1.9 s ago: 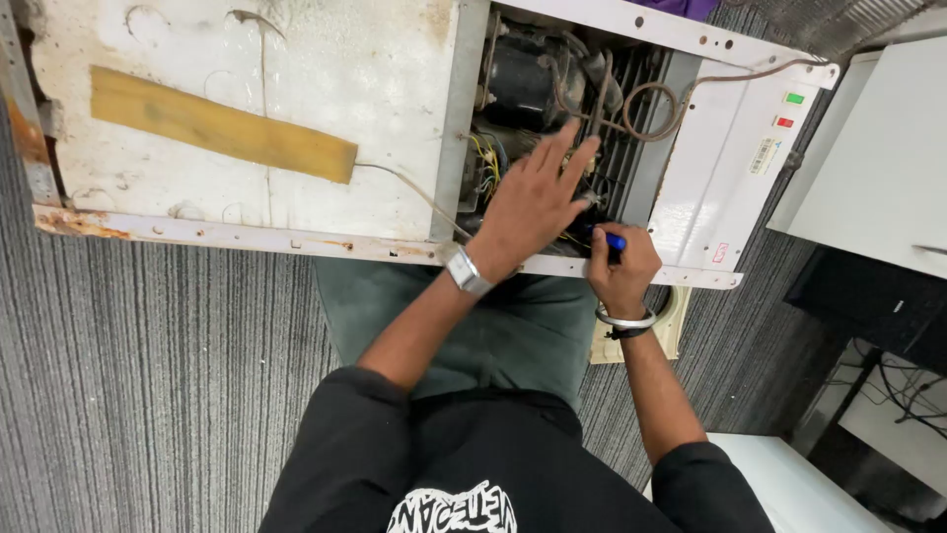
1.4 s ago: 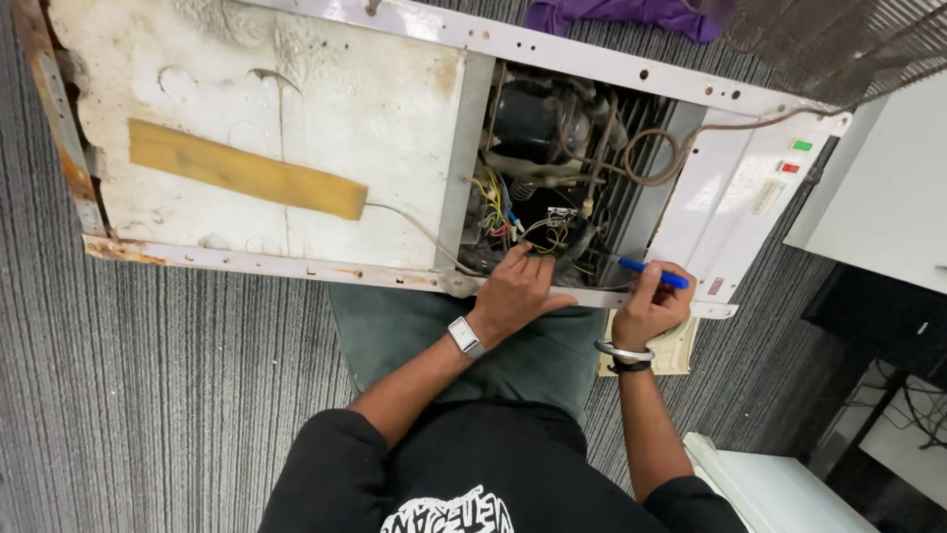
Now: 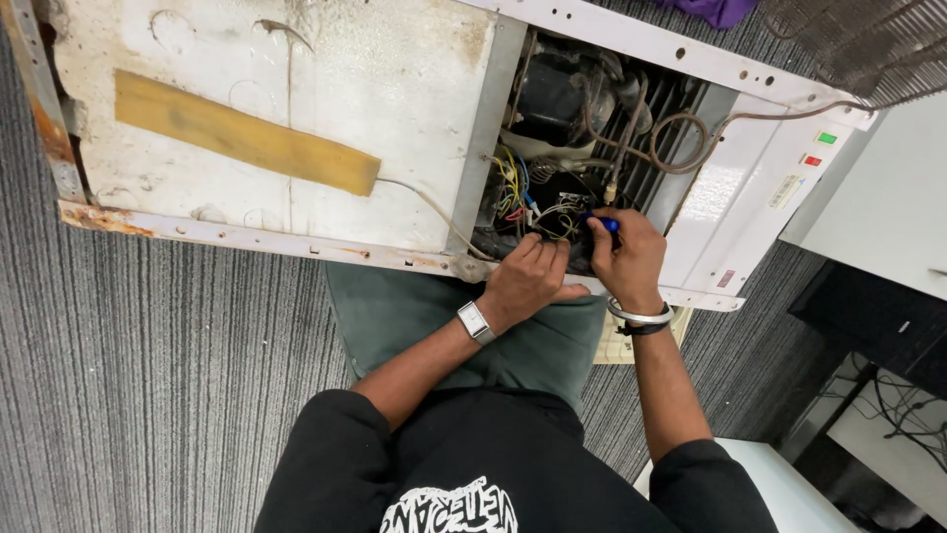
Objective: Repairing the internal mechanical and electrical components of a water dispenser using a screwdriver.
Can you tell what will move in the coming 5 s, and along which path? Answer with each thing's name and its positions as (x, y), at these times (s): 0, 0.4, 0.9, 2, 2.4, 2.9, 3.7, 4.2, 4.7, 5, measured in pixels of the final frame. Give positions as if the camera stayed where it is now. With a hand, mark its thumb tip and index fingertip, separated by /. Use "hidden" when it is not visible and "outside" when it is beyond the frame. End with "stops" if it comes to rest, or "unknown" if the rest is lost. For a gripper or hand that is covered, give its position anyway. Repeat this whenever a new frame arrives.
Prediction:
blue-handled screwdriver: (604, 224) (605, 221) (599, 223) hidden hidden hidden (682, 348) (607, 323) (617, 326) (605, 323)
white water dispenser: (462, 148) (460, 147) (458, 146) (456, 135) (454, 124) (467, 111) (541, 114) (572, 136) (584, 131) (583, 134)
left hand: (584, 294)/(557, 243) (588, 292)/(561, 239) (588, 291)/(561, 237) (589, 293)/(563, 235) (588, 290)/(563, 233) (586, 292)/(563, 234) (576, 270)/(568, 208) (572, 250)/(572, 189) stops
right hand: (591, 219)/(598, 213) (591, 215)/(599, 211) (596, 220)/(596, 211) (611, 228)/(615, 222) (603, 235)/(599, 219) (611, 234)/(609, 213) (673, 356)/(644, 358) (601, 322)/(589, 332) (613, 326)/(595, 335) (593, 321)/(596, 338)

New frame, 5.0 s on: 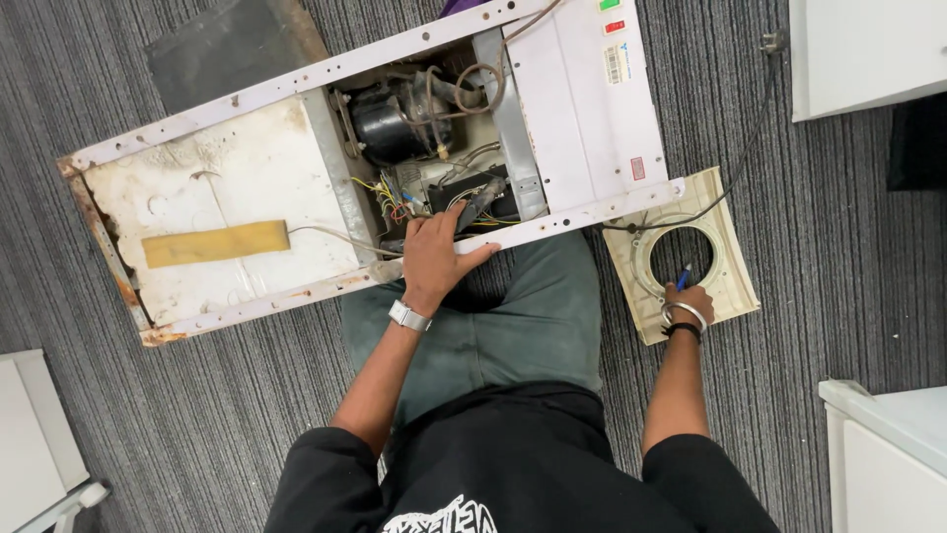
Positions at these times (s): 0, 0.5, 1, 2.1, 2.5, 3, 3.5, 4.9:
blue-handled screwdriver: (682, 280) (771, 252) (730, 158) outside outside outside outside hidden
white water dispenser: (377, 178) (370, 172) (365, 181) (319, 141) stops
left hand: (498, 248)/(461, 202) (477, 231)/(443, 190) (469, 227)/(435, 186) (588, 39)/(583, 35) (582, 18)/(576, 29) (585, 14)/(582, 24) outside (599, 45)/(593, 33)
right hand: (666, 285)/(683, 300) (772, 250)/(783, 250) (762, 153)/(759, 146) outside outside outside outside outside

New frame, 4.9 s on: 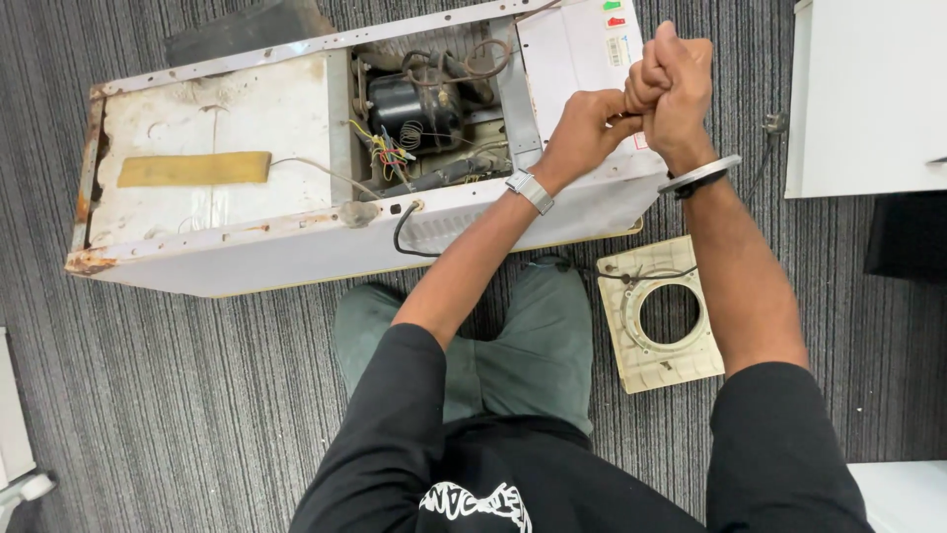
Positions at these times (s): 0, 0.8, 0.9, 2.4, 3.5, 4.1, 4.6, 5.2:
blue-handled screwdriver: hidden (665, 87) (652, 105) (667, 106) (702, 196) (687, 230) (703, 208) (703, 221)
white water dispenser: (377, 152) (377, 152) (377, 152) (377, 152) (396, 178) (402, 201) (408, 179) (421, 180)
left hand: (644, 124)/(640, 113) (644, 142)/(634, 132) (642, 140)/(636, 126) (617, 118)/(629, 101) (612, 196)/(623, 181) (612, 218)/(622, 208) (922, 383)/(910, 330) (738, 97)/(729, 26)
right hand: (676, 23)/(674, 88) (687, 46)/(668, 97) (687, 81)/(651, 108) (706, 56)/(684, 105) (659, 200)/(670, 193) (653, 231)/(668, 227) (668, 214)/(678, 218) (667, 217)/(679, 224)

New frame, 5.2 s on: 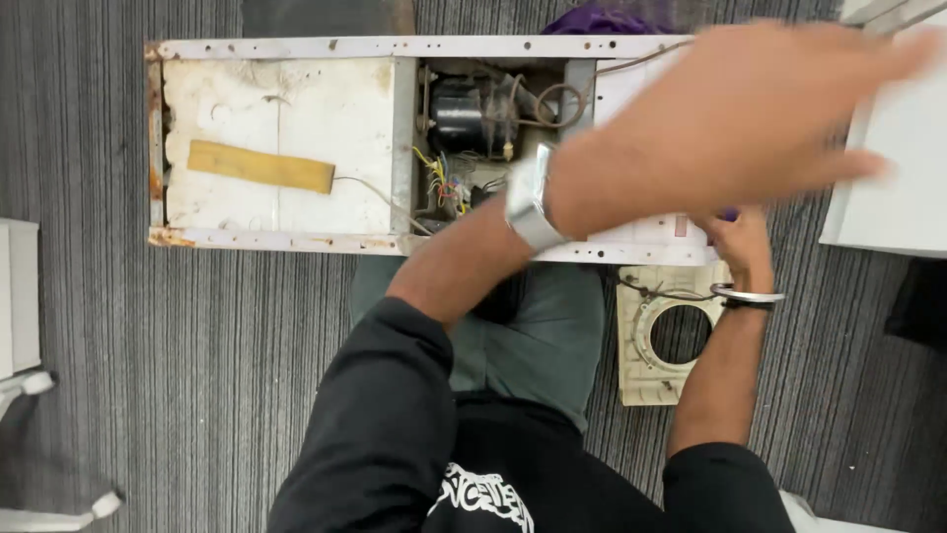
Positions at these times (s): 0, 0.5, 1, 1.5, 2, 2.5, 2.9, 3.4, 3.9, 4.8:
blue-handled screwdriver: (728, 216) (710, 209) (703, 202) (723, 199) (818, 147) (773, 53) (781, 30) (793, 29) (769, 29) (739, 43)
white water dispenser: (436, 148) (426, 158) (431, 150) (437, 157) (430, 168) (421, 175) (410, 169) stops
left hand: (807, 124)/(814, 41) (610, 165)/(560, 126) (613, 175)/(575, 140) (606, 182)/(574, 147) (588, 179)/(595, 139) (593, 185)/(590, 147) (611, 186)/(590, 144) (622, 184)/(555, 145) (622, 189)/(557, 151) (623, 194)/(561, 154)
right hand: (691, 208)/(703, 215) (674, 199)/(683, 206) (673, 192)/(688, 199) (704, 179)/(697, 188) (855, 107)/(794, 111) (757, 41)/(768, 43) (755, 17)/(763, 23) (769, 13)/(774, 20) (751, 34)/(770, 22) (750, 55)/(788, 59)

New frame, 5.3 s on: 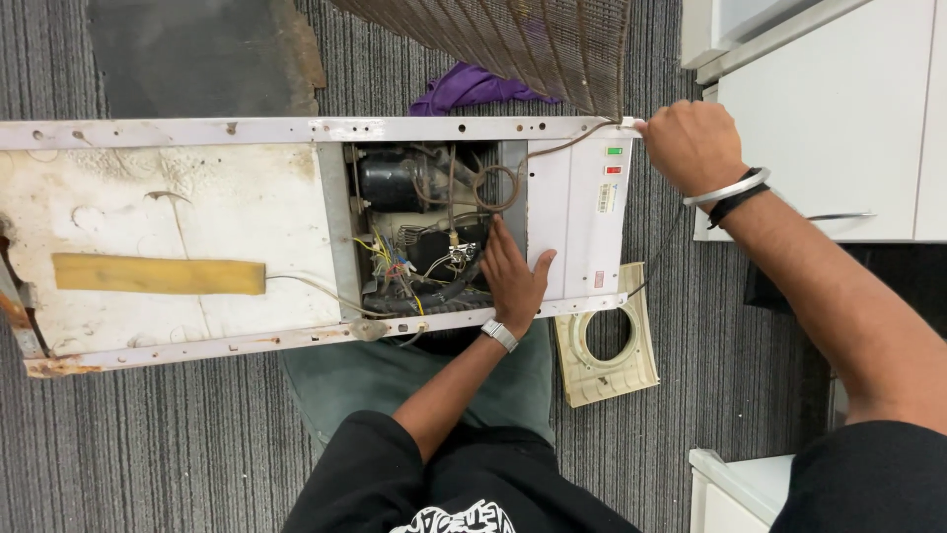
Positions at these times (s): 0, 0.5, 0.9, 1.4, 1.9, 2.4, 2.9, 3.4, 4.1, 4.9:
blue-handled screwdriver: (633, 127) (633, 130) (632, 130) (631, 129) (630, 128) (659, 152) (636, 158) (638, 146) (685, 251) (628, 397)
white water dispenser: (334, 234) (337, 234) (340, 235) (340, 235) (339, 234) (337, 239) (339, 235) (337, 238) (353, 252) (385, 271)
left hand: (554, 253)/(494, 219) (554, 253)/(493, 220) (553, 252)/(493, 220) (552, 251)/(492, 220) (550, 252)/(489, 221) (550, 253)/(487, 222) (549, 250)/(487, 219) (547, 250)/(486, 220) (543, 267)/(484, 234) (525, 276)/(469, 253)
right hand: (644, 134)/(671, 140) (646, 135)/(667, 142) (641, 132)/(649, 127) (637, 135)/(646, 128) (657, 137)/(656, 129) (653, 157)/(674, 157) (636, 161)/(645, 166) (618, 151)/(629, 155) (655, 253)/(655, 252) (622, 393)/(623, 401)

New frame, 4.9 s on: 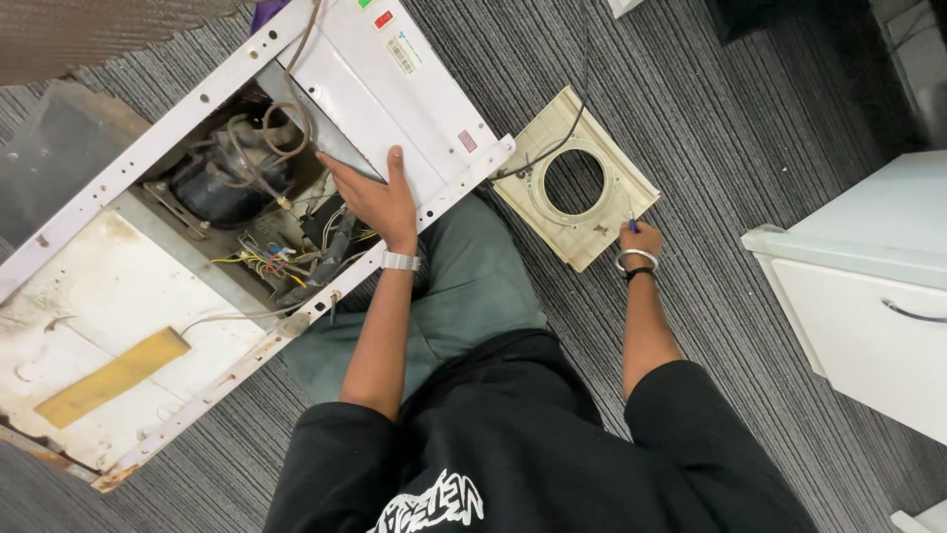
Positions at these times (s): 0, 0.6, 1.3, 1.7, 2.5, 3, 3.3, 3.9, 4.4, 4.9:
blue-handled screwdriver: (632, 224) (471, 36) outside outside outside outside hidden hidden hidden hidden
white water dispenser: (222, 222) (190, 224) (175, 217) (180, 216) (190, 220) (191, 228) (193, 222) stops
left hand: (399, 150)/(318, 155) (411, 135)/(327, 134) (402, 118)/(317, 116) (403, 117)/(318, 117) (408, 111)/(322, 112) stops
right hand: (623, 222)/(627, 230) (483, 40)/(484, 19) outside outside outside outside outside outside outside outside

